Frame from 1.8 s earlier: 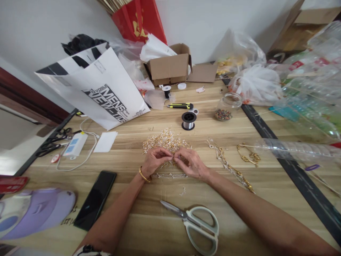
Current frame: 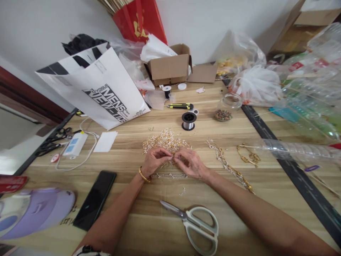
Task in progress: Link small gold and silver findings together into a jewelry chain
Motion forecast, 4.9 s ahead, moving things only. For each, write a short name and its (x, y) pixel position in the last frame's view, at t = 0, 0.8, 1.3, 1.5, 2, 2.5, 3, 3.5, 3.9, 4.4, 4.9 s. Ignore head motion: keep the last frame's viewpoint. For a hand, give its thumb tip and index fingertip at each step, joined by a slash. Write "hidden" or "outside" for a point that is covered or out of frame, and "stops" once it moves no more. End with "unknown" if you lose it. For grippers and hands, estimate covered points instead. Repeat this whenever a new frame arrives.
small jewelry piece on thin thread: (173, 156) (173, 157) (172, 157) (172, 158) (171, 159) (172, 159) (172, 157) (171, 155) (170, 155) (170, 159) (177, 168)
left hand: (173, 159)/(171, 157) (174, 160)/(172, 158) (173, 160)/(172, 158) (173, 160)/(171, 158) (173, 162)/(173, 158) (172, 161)/(173, 156) (173, 159)/(172, 155) (172, 158)/(171, 155) (171, 157)/(169, 155) (172, 161)/(171, 159) (176, 170)/(178, 169)
right hand: (176, 160)/(176, 162) (176, 161)/(175, 162) (175, 160)/(173, 161) (173, 161)/(172, 160) (173, 164)/(172, 162) (173, 163)/(172, 161) (174, 162)/(172, 161) (190, 147)/(188, 147) (194, 134)/(193, 136) (171, 166)/(169, 160) (181, 173)/(177, 173)

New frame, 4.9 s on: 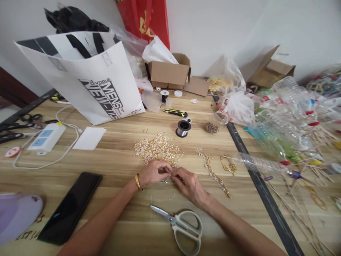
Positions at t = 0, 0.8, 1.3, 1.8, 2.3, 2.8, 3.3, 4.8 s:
small jewelry piece on thin thread: (171, 174) (171, 172) (164, 163) (164, 161) (165, 163) (165, 164) (168, 164) (166, 166)
left hand: (171, 175)/(172, 175) (169, 173)/(171, 172) (163, 165)/(165, 163) (163, 162)/(164, 162) (166, 164)/(166, 166) (164, 163)/(164, 167) (152, 151)/(152, 154) (148, 158)/(149, 158)
right hand: (174, 178)/(171, 179) (173, 176)/(169, 176) (167, 168)/(164, 167) (166, 166)/(164, 166) (168, 165)/(166, 165) (168, 166)/(165, 166) (170, 165)/(166, 164) (168, 167)/(166, 167)

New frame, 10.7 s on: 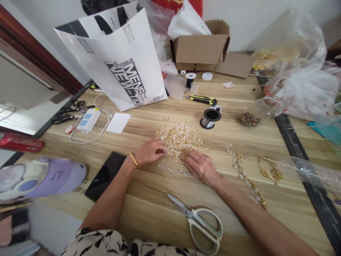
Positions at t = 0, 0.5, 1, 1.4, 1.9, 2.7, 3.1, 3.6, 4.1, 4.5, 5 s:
left hand: (166, 154)/(165, 156) (162, 154)/(162, 156) (163, 149)/(164, 151) (163, 148)/(164, 150) (160, 148)/(160, 150) (159, 148)/(161, 149) (153, 153)/(153, 153) (153, 152)/(154, 154) (165, 151)/(165, 153) (171, 153)/(170, 154) (173, 153)/(172, 156)

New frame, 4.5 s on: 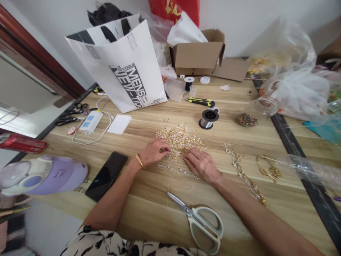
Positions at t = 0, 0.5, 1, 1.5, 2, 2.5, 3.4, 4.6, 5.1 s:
tiny metal finding: hidden hidden hidden hidden hidden (177, 158) (181, 154) (185, 154) (185, 154)
left hand: (171, 152)/(170, 153) (172, 152)/(172, 155) (175, 154)/(174, 156) (176, 157)/(175, 158) (172, 157)/(172, 158) (177, 157)/(175, 159) (182, 155)/(180, 156) (185, 156)/(184, 154) (185, 156)/(184, 154)

